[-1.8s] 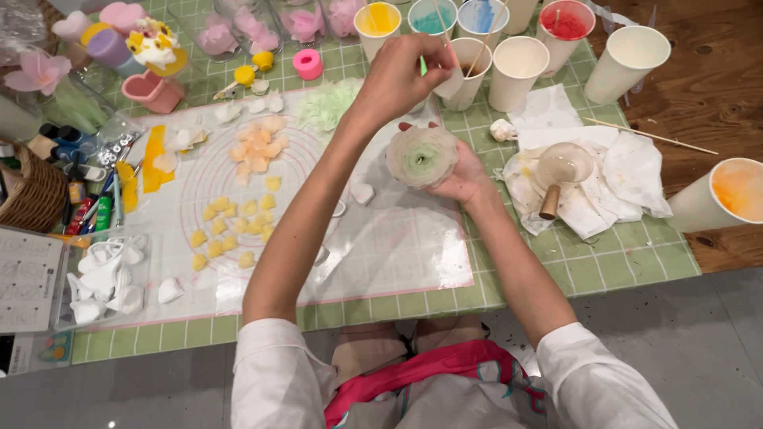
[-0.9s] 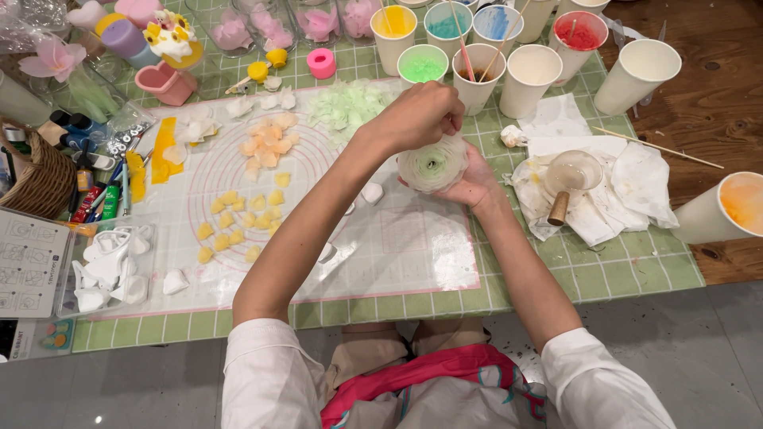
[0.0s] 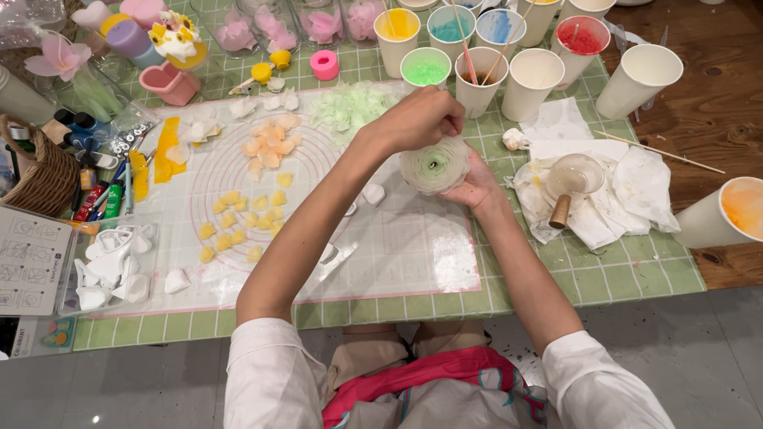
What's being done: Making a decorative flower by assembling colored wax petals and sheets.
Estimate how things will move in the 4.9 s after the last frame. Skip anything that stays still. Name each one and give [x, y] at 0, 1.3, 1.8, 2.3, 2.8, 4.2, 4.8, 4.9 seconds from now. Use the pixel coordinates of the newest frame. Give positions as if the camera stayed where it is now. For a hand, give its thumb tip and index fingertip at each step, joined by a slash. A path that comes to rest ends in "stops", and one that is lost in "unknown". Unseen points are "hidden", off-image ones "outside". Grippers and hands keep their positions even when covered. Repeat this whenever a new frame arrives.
white and green wax flower: [434, 163] [436, 160] [438, 160] [438, 158] [440, 155] [482, 135] [449, 161] [447, 161]
left hand: [439, 130]/[451, 130] [440, 124]/[454, 121] [437, 126]/[450, 126] [436, 124]/[450, 123] [452, 123]/[457, 119] [471, 146]/[461, 121] [459, 115]/[469, 112] [451, 120]/[461, 120]
right hand: [448, 131]/[421, 134] [448, 134]/[426, 133] [448, 131]/[427, 130] [450, 131]/[426, 128] [456, 127]/[428, 126] [509, 119]/[477, 103] [465, 127]/[425, 132] [464, 128]/[424, 133]

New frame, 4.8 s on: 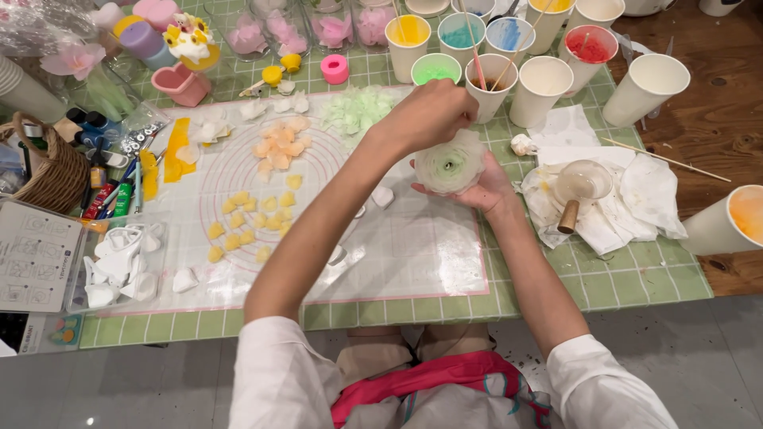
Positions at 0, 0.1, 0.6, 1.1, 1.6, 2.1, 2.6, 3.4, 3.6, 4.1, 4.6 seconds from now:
white and green wax flower: [449, 163] [448, 164] [441, 170] [441, 170] [448, 171] [456, 162] [457, 156] [448, 155] [430, 150] [432, 151] [442, 147]
translucent white wax petal: [188, 155] [188, 155] [188, 155] [188, 155] [188, 155] [188, 155] [285, 135] [492, 91] [585, 143] [582, 166] [583, 163]
left hand: [461, 118]/[470, 115] [453, 122]/[463, 123] [449, 130]/[460, 130] [450, 132]/[457, 134] [451, 131]/[460, 131] [235, 80]/[237, 76] [182, 160]/[173, 155] [485, 82]/[486, 74] [585, 133]/[588, 126] [566, 158]/[568, 160] [574, 148]/[576, 150]
right hand: [466, 130]/[427, 134] [465, 131]/[426, 135] [456, 134]/[420, 144] [455, 136]/[420, 146] [460, 139]/[428, 146] [466, 133]/[440, 135] [465, 130]/[443, 131] [467, 134]/[441, 128] [476, 150]/[457, 143] [455, 129]/[425, 123] [464, 142]/[441, 138]

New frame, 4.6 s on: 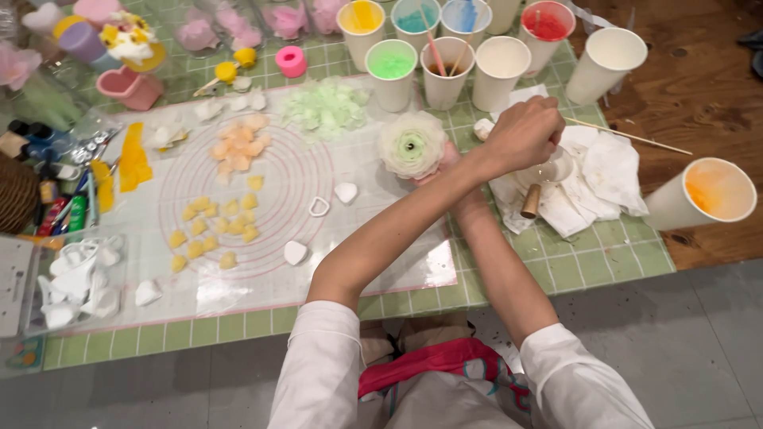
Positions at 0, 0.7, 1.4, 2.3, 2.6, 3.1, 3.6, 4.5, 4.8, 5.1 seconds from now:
translucent white wax petal: [553, 155] [430, 101] [433, 122] [436, 130] hidden hidden hidden hidden hidden hidden
left hand: [544, 140]/[545, 141] [431, 89]/[433, 83] [431, 111]/[435, 108] [431, 123]/[434, 121] [427, 145]/[436, 120] [414, 144]/[434, 121] [417, 144]/[435, 121] [419, 143]/[436, 121] [419, 144]/[437, 122] [434, 117]/[437, 114]
right hand: [434, 138]/[410, 136] [438, 120]/[412, 117] [440, 116]/[407, 111] [436, 120]/[409, 121] [437, 118]/[412, 111] [434, 116]/[389, 123] [437, 117]/[402, 117] stops

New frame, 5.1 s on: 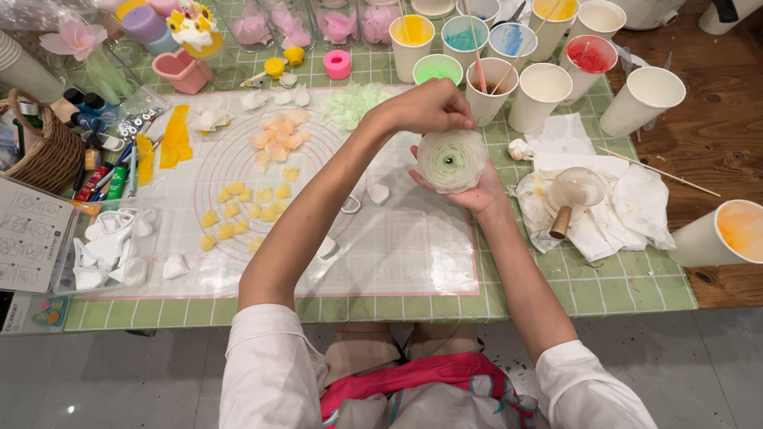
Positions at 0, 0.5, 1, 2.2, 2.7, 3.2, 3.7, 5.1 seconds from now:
white and green wax flower: [452, 160] [453, 160] [454, 158] [464, 151] [485, 135] [476, 142] [473, 148] [467, 153]
left hand: [468, 128]/[471, 126] [462, 125]/[465, 125] [467, 125]/[468, 126] [478, 111]/[478, 112] [449, 112]/[456, 96] [445, 136]/[449, 127] [445, 138]/[448, 129] [198, 130]/[182, 118]
right hand: [471, 129]/[439, 125] [469, 131]/[442, 125] [472, 130]/[442, 125] [480, 127]/[454, 117] [507, 121]/[479, 100] [498, 123]/[468, 104] [494, 131]/[466, 108] [480, 129]/[464, 118]

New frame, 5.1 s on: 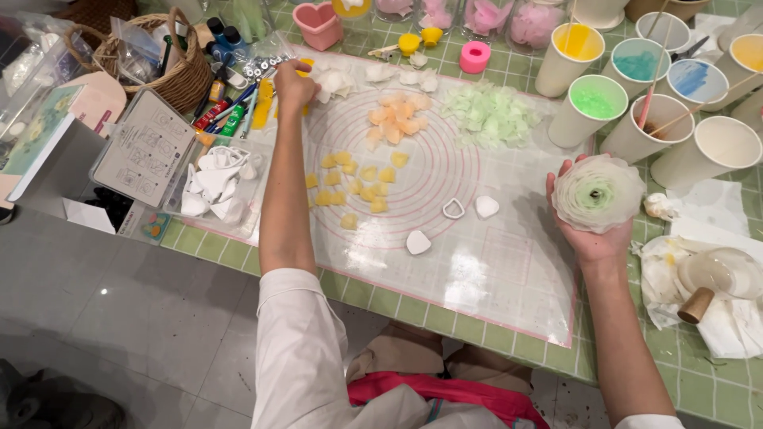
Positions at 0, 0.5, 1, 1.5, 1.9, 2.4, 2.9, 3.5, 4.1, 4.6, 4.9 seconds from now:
white and green wax flower: [596, 193] [588, 194] [545, 160] [577, 172] [559, 171] [555, 174] [572, 182] stops
translucent white wax petal: [322, 91] [395, 43] [751, 209] [735, 265] [724, 267] [729, 233] [624, 141] [616, 164] stops
left hand: [317, 86]/[307, 71] [390, 31]/[396, 24] [731, 200]/outside [710, 244]/[724, 248] [699, 252]/[708, 251] [731, 223]/[734, 221] [631, 128]/[634, 126] [604, 147]/[619, 153] [607, 152]/[615, 159] stops
right hand: [623, 172]/[609, 155] [623, 177]/[605, 159] [569, 180]/[558, 168] [611, 170]/[593, 144] [588, 168]/[574, 151] [589, 182]/[572, 167] [606, 166]/[584, 143] [602, 166]/[581, 148] stops

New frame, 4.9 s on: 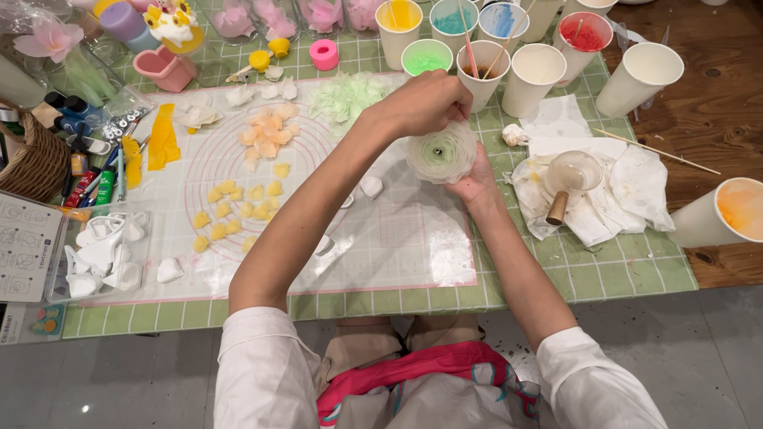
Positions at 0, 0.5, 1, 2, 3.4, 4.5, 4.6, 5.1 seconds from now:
white and green wax flower: [441, 151] [443, 150] [445, 147] [475, 129] [454, 139] [458, 137] [459, 136] [475, 125]
left hand: [445, 115]/[458, 117] [450, 116]/[460, 118] [463, 100]/[470, 105] [450, 94]/[449, 99] [468, 97]/[453, 102] [454, 96]/[452, 101] [450, 89]/[452, 95] [431, 115]/[429, 120]
right hand: [460, 125]/[441, 118] [463, 127]/[441, 120] [464, 118]/[444, 113] [496, 117]/[467, 101] [477, 114]/[437, 105] [479, 114]/[442, 105] [481, 114]/[442, 105] [501, 110]/[460, 95]

